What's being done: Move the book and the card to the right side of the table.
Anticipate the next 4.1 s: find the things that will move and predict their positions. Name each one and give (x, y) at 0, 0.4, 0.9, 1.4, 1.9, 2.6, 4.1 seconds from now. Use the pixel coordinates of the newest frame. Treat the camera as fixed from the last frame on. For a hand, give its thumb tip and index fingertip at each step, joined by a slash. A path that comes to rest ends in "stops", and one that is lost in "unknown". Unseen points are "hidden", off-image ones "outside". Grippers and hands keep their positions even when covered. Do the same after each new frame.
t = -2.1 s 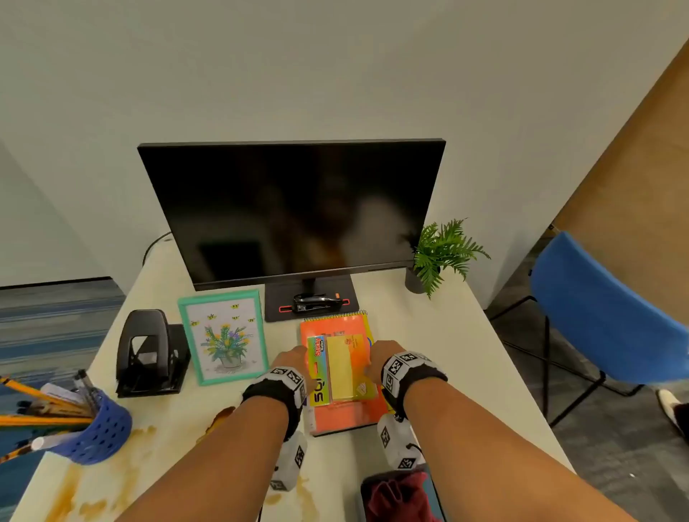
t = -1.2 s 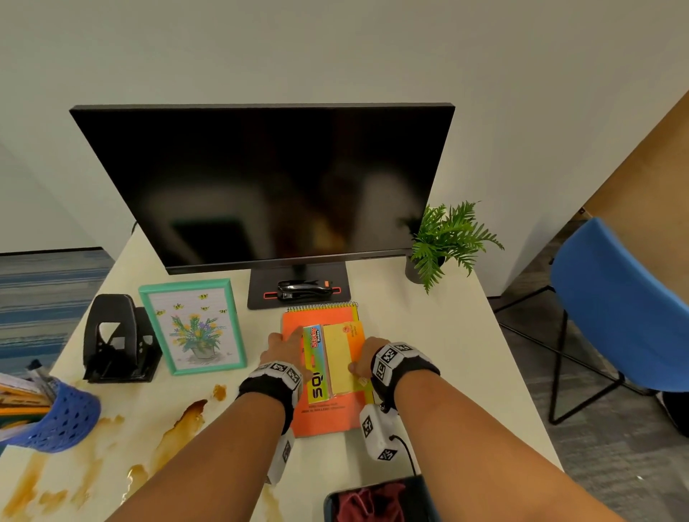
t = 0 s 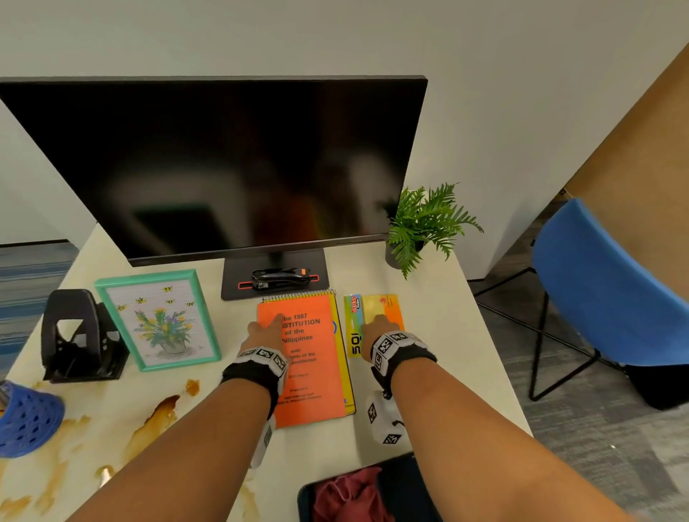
colorful sticky-note card pack: (374, 324) (419, 327) (454, 330) (461, 331) stops
orange book with yellow notebook: (306, 358) (306, 358) (306, 358) (306, 358) (318, 357) (299, 304) (398, 339)
left hand: (287, 357)/(279, 314) (287, 352)/(278, 314) (287, 358)/(279, 314) (288, 358)/(271, 325) (292, 352)/(278, 333) (274, 302)/(254, 283) (310, 369)/(307, 324)
right hand: (368, 354)/(367, 341) (409, 348)/(413, 342) (454, 353)/(454, 346) (359, 339)/(364, 341) (349, 342)/(355, 343) (334, 301)/(328, 279) (427, 330)/(429, 321)

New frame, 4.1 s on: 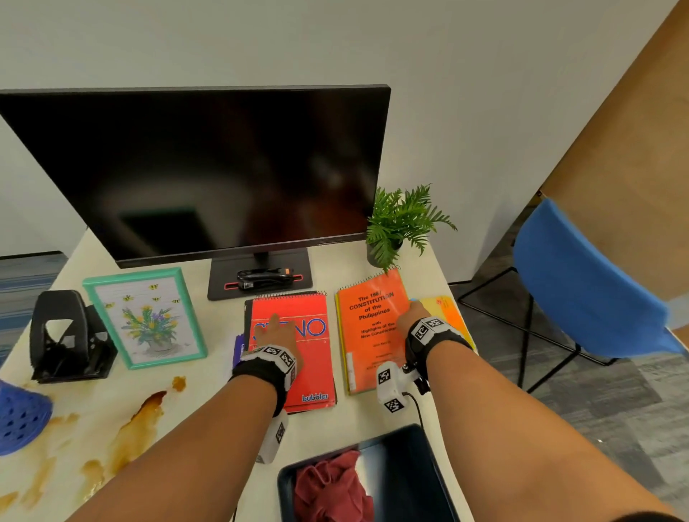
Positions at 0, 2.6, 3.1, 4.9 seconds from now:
orange book with yellow notebook: (375, 329) (346, 313) (346, 313) hidden
red steno notebook stack: (295, 349) (284, 346) (287, 301) (370, 330)
left hand: (294, 362)/(291, 321) (255, 336)/(254, 337) (249, 301)/(246, 285) (341, 353)/(342, 346)
right hand: (404, 323)/(408, 314) (328, 348)/(324, 350) (310, 292)/(324, 272) (394, 333)/(405, 317)

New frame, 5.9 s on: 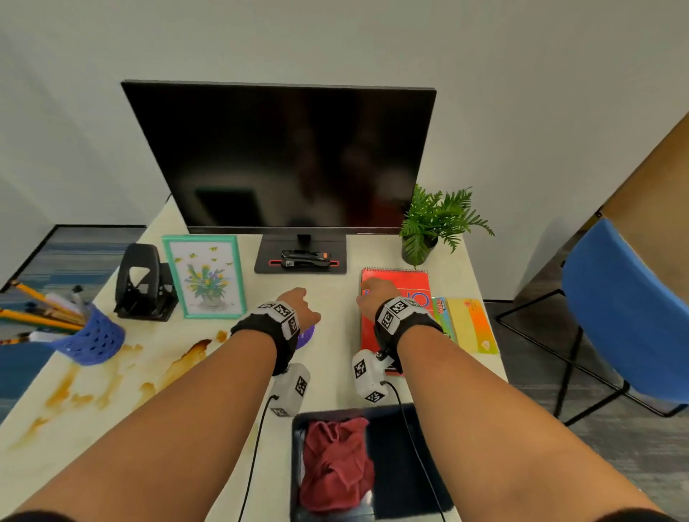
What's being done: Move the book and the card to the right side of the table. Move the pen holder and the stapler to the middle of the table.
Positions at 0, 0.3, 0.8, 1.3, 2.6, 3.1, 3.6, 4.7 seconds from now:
teal picture frame: (205, 277) (205, 277) (205, 277) (210, 279) (321, 299) (389, 308) (395, 317) (401, 316)
left hand: (318, 313)/(300, 290) (268, 306)/(249, 286) (188, 300)/(180, 297) (183, 296)/(188, 285) (291, 309)/(296, 296) (359, 334)/(365, 311) (366, 330)/(367, 305) (184, 319)/(180, 299)
right hand: (360, 299)/(363, 287) (320, 287)/(324, 284) (242, 287)/(252, 280) (231, 280)/(243, 277) (350, 300)/(354, 298) (417, 308)/(423, 304) (422, 315)/(426, 314) (244, 304)/(249, 296)

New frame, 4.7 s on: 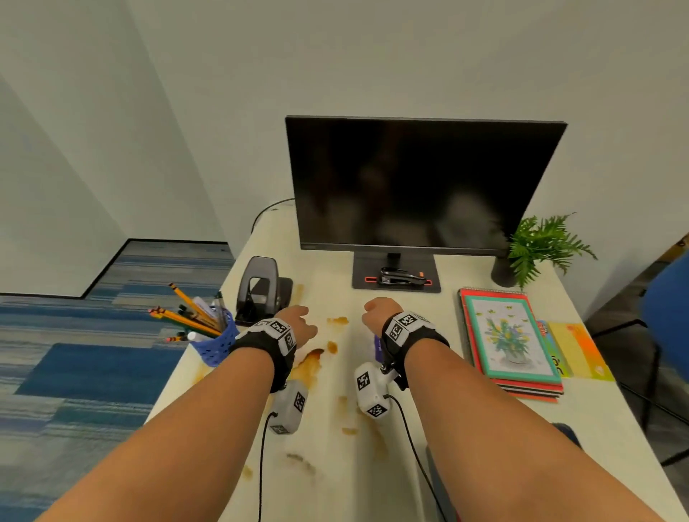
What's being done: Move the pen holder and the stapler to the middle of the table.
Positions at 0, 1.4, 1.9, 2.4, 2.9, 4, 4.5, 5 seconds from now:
blue pen holder with pencils: (216, 339) (223, 346) (258, 327) (360, 321) (420, 319) (425, 310) (432, 302) (432, 302)
left hand: (316, 326)/(305, 309) (139, 301)/(190, 322) (194, 269)/(238, 299) (323, 257)/(350, 291) (407, 266)/(419, 289) (394, 278)/(388, 288) (287, 287)/(283, 281) (243, 299)/(239, 293)
right hand: (370, 315)/(369, 308) (226, 334)/(226, 334) (269, 318)/(268, 317) (378, 317)/(377, 315) (444, 317)/(443, 313) (427, 296)/(423, 285) (345, 292)/(343, 275) (285, 296)/(287, 284)

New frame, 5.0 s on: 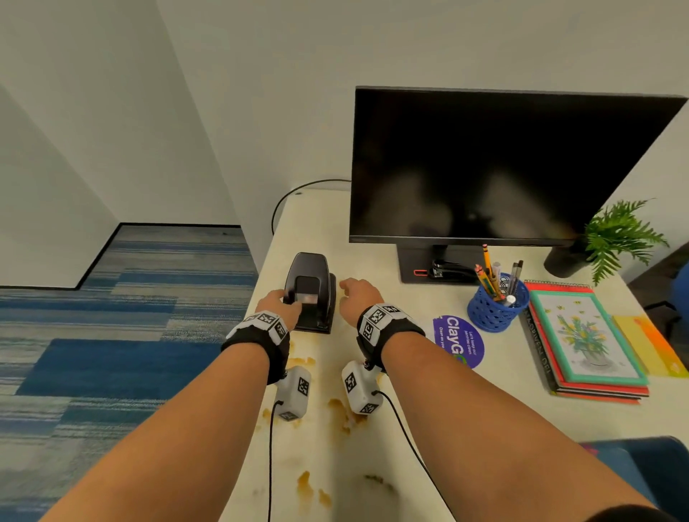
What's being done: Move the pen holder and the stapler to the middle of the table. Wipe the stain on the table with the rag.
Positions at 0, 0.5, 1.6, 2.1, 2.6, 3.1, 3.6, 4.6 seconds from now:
black hole punch (stapler): (310, 291) (309, 292) (441, 342) (506, 363) (507, 359) (516, 362) (517, 356) (517, 356)
left hand: (296, 303)/(287, 295) (289, 302)/(295, 294) (433, 329)/(431, 332) (501, 356)/(494, 355) (516, 366)/(501, 356) (532, 400)/(507, 377) (565, 485)/(530, 436) (562, 485)/(542, 430)
right hand: (345, 300)/(342, 284) (328, 301)/(329, 293) (471, 330)/(480, 333) (549, 361)/(563, 370) (547, 360)/(544, 356) (559, 374)/(555, 373) (583, 462)/(575, 446) (605, 476)/(594, 464)

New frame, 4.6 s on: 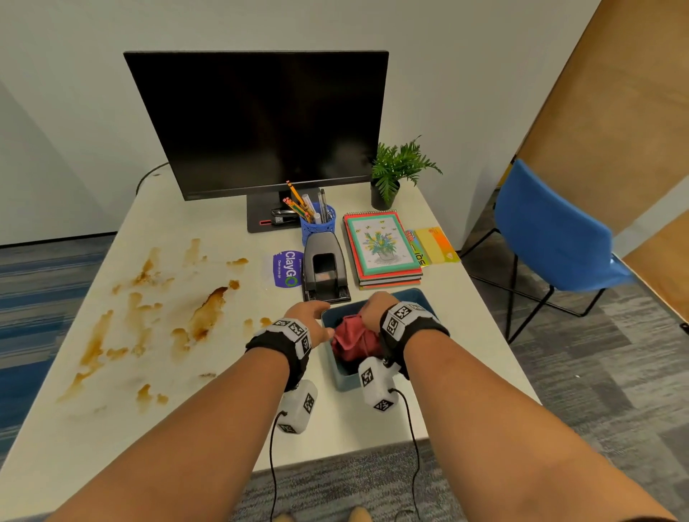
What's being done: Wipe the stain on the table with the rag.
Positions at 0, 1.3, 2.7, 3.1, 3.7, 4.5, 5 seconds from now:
dark red rag: (354, 338) (217, 291) (125, 281) (146, 279) (141, 264) (119, 262) (148, 270)
left hand: (332, 331)/(327, 304) (143, 248)/(153, 253) (63, 278)/(94, 264) (96, 263)/(99, 273) (130, 224)/(149, 248) (85, 264)/(102, 248) (82, 292)/(85, 281)
right hand: (360, 319)/(364, 318) (242, 260)/(238, 255) (186, 242)/(174, 231) (177, 249)/(200, 260) (150, 242)/(153, 246) (120, 245)/(134, 244) (170, 248)/(177, 255)

